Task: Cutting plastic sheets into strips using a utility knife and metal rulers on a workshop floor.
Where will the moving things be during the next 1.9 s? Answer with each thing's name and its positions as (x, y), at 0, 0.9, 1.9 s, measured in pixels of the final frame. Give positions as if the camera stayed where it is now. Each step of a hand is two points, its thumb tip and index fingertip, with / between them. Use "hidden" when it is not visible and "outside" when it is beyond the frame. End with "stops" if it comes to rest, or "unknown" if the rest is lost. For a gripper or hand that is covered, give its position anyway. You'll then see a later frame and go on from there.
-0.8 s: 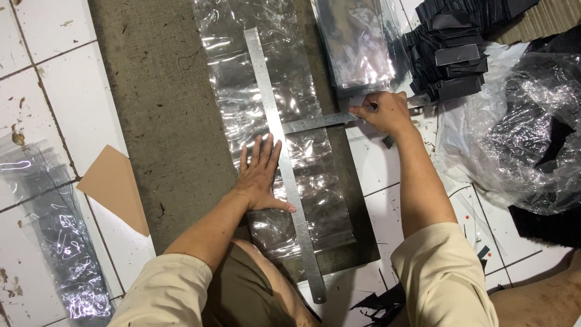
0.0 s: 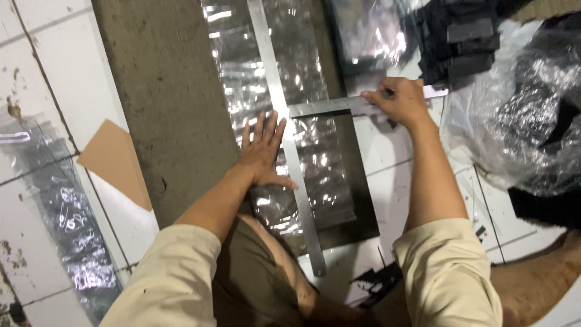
short steel ruler: (367, 102) (385, 193) (383, 191)
right hand: (364, 97)/(379, 99) (381, 188)/(397, 189) (378, 188)/(393, 186)

